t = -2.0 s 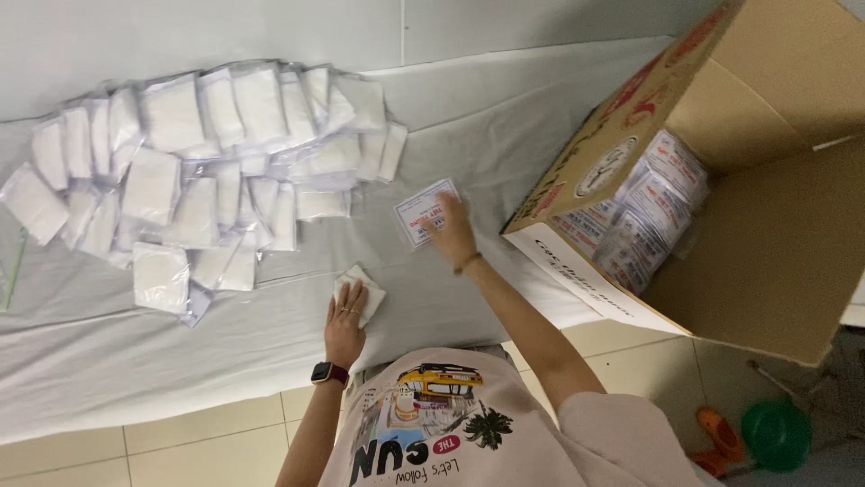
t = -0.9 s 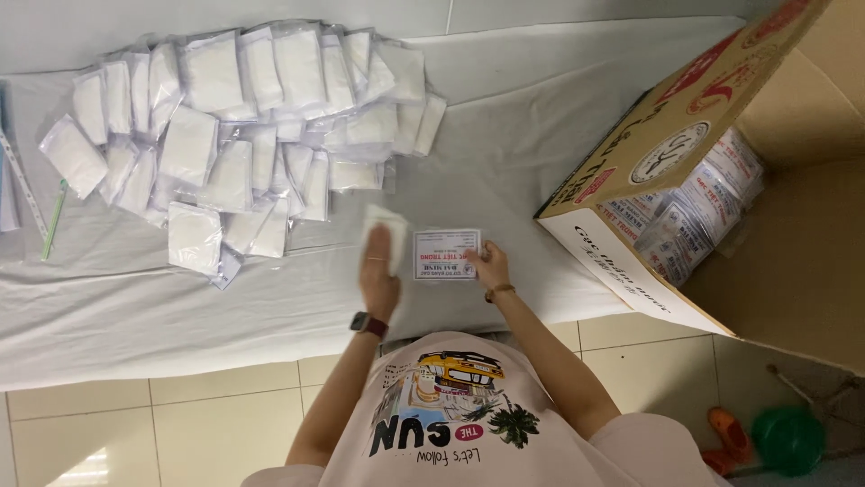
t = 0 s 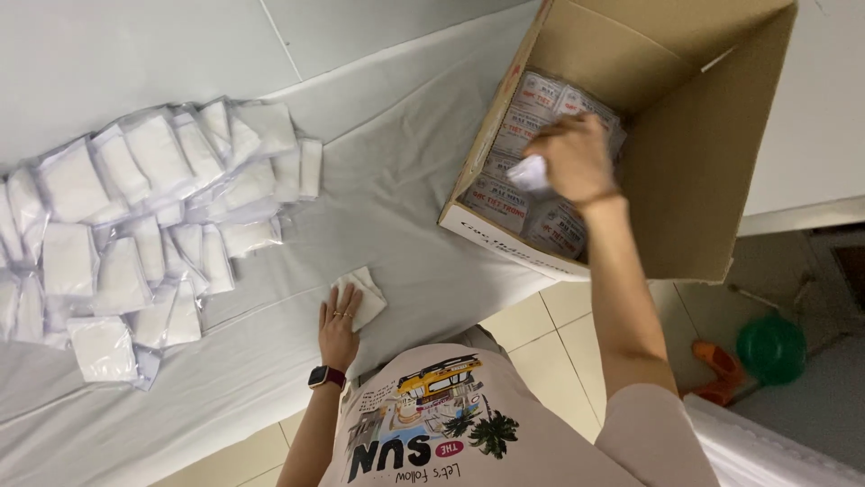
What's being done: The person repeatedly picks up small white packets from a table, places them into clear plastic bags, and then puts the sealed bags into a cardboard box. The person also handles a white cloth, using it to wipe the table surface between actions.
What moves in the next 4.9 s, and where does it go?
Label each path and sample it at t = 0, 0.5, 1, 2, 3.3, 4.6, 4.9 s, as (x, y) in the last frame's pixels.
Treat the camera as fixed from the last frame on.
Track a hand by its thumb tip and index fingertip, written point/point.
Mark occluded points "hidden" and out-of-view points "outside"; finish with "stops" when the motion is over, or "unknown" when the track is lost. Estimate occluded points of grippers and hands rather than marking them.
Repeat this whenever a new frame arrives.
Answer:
white folded cloth: (359, 296) (295, 331) (127, 371) (244, 302) (366, 290) (335, 305) (335, 305)
white printed label card: (145, 368) (145, 368) (145, 368) (145, 368) (145, 368) (204, 313) (34, 442)
bagged white gauze packet: hidden hidden hidden (328, 291) (384, 269) hidden hidden
bagged white gauze packet: (103, 348) (103, 348) (150, 347) (196, 240) stops
left hand: (347, 327)/(361, 290) (292, 366)/(289, 324) (152, 366)/(137, 364) (258, 320)/(250, 308) (357, 311)/(376, 286) (212, 310)/(213, 309) (56, 436)/(42, 434)
right hand: (547, 159)/(527, 156) (433, 230)/(427, 218) (322, 268)/(319, 249) (353, 277)/(348, 277) (398, 297)/(396, 294) (466, 222)/(466, 216) (375, 281)/(371, 273)

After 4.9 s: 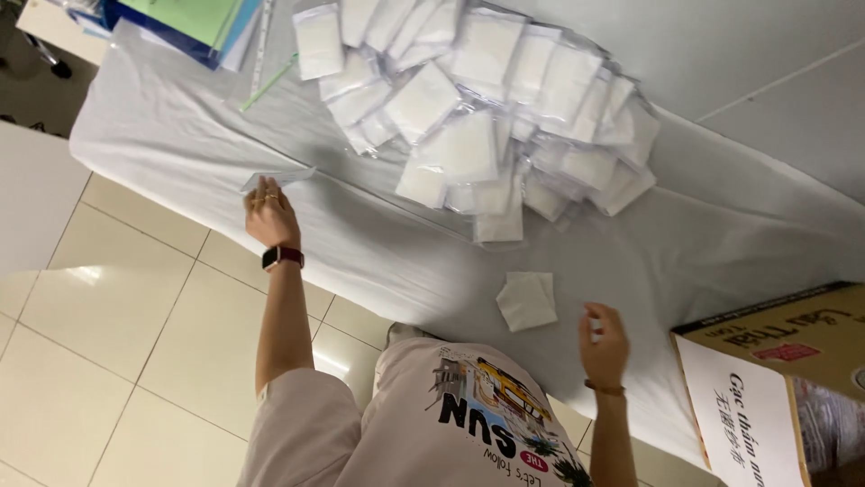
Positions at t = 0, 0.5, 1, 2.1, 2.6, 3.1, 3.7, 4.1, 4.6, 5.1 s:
white folded cloth: (527, 300) (525, 292) (548, 287) (559, 282) (617, 300) (617, 300) (617, 300) (590, 277) (607, 287) (550, 278)
white printed label card: (277, 183) (295, 172) stops
bagged white gauze packet: (466, 147) (466, 147) (488, 159) (559, 282) (520, 304) (832, 472) (852, 441) stops
bagged white gauze packet: hidden hidden hidden (561, 201) (561, 201) (561, 201) (503, 180) (547, 267) (547, 273) (538, 283)
left hand: (277, 186)/(273, 176) (433, 198)/(427, 175) (486, 189)/(490, 182) (506, 295)/(514, 299) (495, 276)/(503, 276) (530, 274)/(538, 272) (476, 196)/(493, 180) (495, 250)/(497, 253) (498, 272)/(502, 266) (503, 289)/(509, 294)
right hand: (584, 314)/(586, 305) (503, 317)/(517, 281) (549, 307)/(552, 296) (529, 305)/(528, 277) (586, 323)/(579, 294) outside (584, 319)/(615, 297) (570, 293)/(578, 271) (583, 300)/(582, 275) (542, 297)/(535, 269)

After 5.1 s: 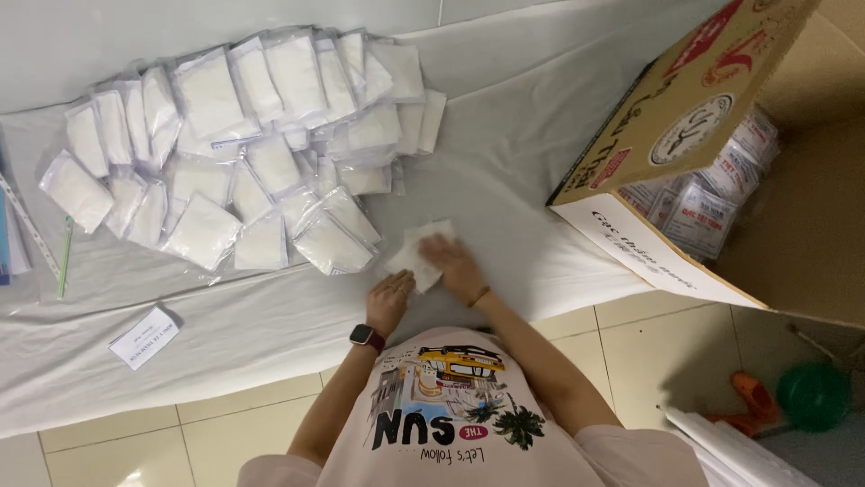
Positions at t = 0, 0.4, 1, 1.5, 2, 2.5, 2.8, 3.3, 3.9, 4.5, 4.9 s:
white folded cloth: (430, 248) (446, 244) (446, 244) (446, 244) (443, 232) (413, 259) (461, 222) (428, 230) (438, 245) stops
bagged white gauze packet: (416, 262) (445, 283) (684, 203) (674, 227) stops
bagged white gauze packet: (330, 242) (330, 242) (330, 242) (322, 245) (397, 254) (411, 259) (409, 238) (403, 251) (507, 288) (700, 137) hidden
bagged white gauze packet: (351, 218) (351, 218) (351, 218) (351, 218) (351, 218) (351, 218) (351, 218) (351, 218) (351, 218) (351, 218) (328, 223)
left hand: (404, 283)/(413, 283) (401, 286)/(403, 278) (401, 262)/(406, 256) (358, 260)/(342, 238) (360, 247)/(371, 239) (398, 277)/(400, 276) (400, 271)/(411, 260) (386, 284)/(404, 273) (418, 278)/(423, 256) (367, 259)/(374, 252) (349, 249)/(325, 218)
right hand: (444, 262)/(420, 245) (465, 296)/(458, 273) (707, 234)/(705, 225) (517, 251)/(520, 234) (461, 245)/(444, 223) (424, 278)/(400, 256) (466, 229)/(469, 206) (420, 254)/(411, 230) (541, 289)/(538, 294) (736, 130)/(785, 120) (506, 264)/(490, 239)

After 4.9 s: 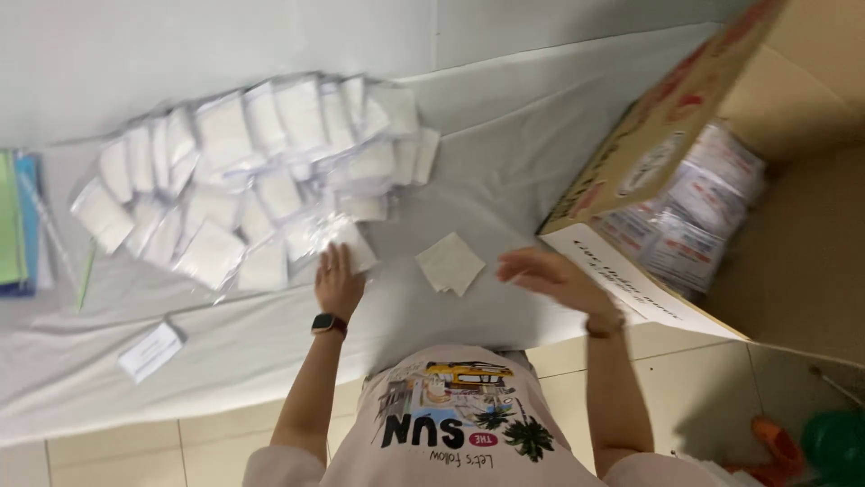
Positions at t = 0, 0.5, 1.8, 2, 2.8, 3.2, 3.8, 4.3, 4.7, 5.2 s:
white folded cloth: (450, 264) (452, 256) (413, 279) (417, 274) (408, 280) (408, 280) (412, 279) (440, 241) (437, 256) (401, 281)
bagged white gauze packet: (346, 246) (351, 244) (400, 284) (412, 299) (713, 252) (689, 183) hidden hidden hidden hidden
bagged white gauze packet: hidden (293, 244) (293, 244) (293, 244) (293, 244) (293, 244) (275, 245) (393, 279) (392, 277) (383, 293)
left hand: (365, 272)/(342, 242) (354, 266)/(361, 238) (395, 315)/(407, 312) (381, 321)/(394, 318) (384, 279)/(391, 272) (332, 250)/(324, 241) (301, 247)/(302, 253) (372, 278)/(373, 279) (376, 290)/(375, 301) (389, 316)/(396, 314)
right hand: (517, 284)/(501, 260) (457, 274)/(441, 247) (409, 300)/(395, 283) (426, 288)/(416, 274) (757, 272)/(746, 269) (744, 184)/(766, 175) (402, 312)/(389, 266) (443, 257)/(443, 228) (452, 266)/(436, 245) (412, 297)/(391, 282)

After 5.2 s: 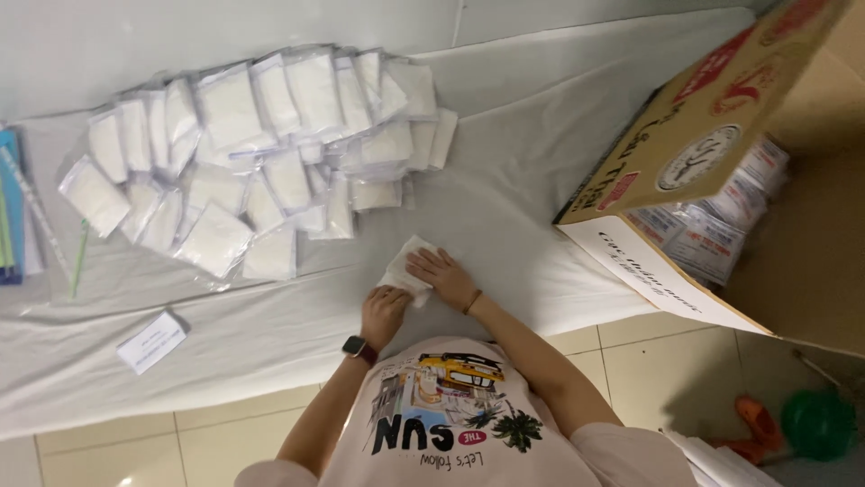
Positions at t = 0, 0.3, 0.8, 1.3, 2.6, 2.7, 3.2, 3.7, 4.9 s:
white folded cloth: (415, 264) (424, 258) (427, 257) (420, 257) (384, 255) (385, 253) (453, 223) (370, 238) (386, 298)
bagged white gauze packet: (404, 277) (426, 298) (766, 243) hidden hidden hidden hidden hidden hidden
bagged white gauze packet: hidden hidden hidden hidden (444, 229) (448, 230) (435, 245) (430, 263) (606, 146)
left hand: (402, 299)/(410, 298) (392, 304)/(395, 302) (408, 274)/(411, 264) (423, 291)/(427, 248) (376, 270)/(367, 266) (381, 266)/(381, 254) (440, 250)/(453, 224) (362, 265)/(359, 232) (369, 325)/(374, 297)
right hand: (426, 281)/(406, 265) (464, 282)/(427, 253) (763, 260)/(772, 247) (673, 230)/(680, 224) (461, 258)/(455, 256) (466, 263)/(455, 249) (470, 254)/(467, 257) (466, 271)/(449, 265) (592, 139)/(625, 95)

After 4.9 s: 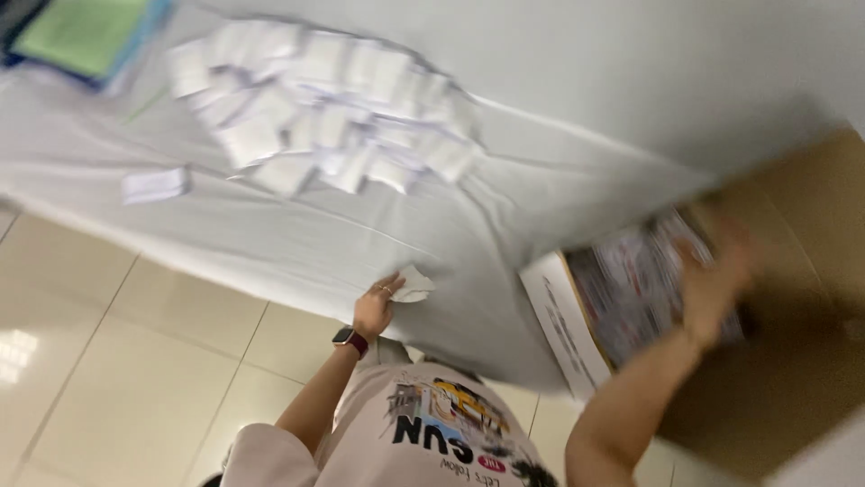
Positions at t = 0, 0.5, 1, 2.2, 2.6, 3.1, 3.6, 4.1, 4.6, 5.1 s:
white folded cloth: (411, 285) (317, 289) (251, 341) (308, 266) (427, 244) (339, 188) (418, 235) (408, 229) (400, 232) (384, 250)
bagged white gauze packet: (251, 139) (251, 139) (306, 183) (420, 260) (405, 243) (424, 231) (450, 264) (768, 346) hidden hidden
left hand: (384, 300)/(403, 278) (312, 302)/(306, 299) (254, 357)/(249, 347) (310, 277)/(301, 268) (425, 275)/(436, 251) (341, 219)/(343, 185) (402, 261)/(426, 236) (395, 255)/(418, 224) (391, 261)/(410, 227) (357, 269)/(380, 246)
right hand: (672, 240)/(719, 219) (379, 223)/(378, 202) (331, 215)/(306, 176) (441, 251)/(443, 256) (440, 259)/(437, 255) (436, 257)/(436, 254) (464, 286)/(462, 282) (803, 393)/(793, 391) (608, 277)/(611, 270) (457, 138)/(461, 116)

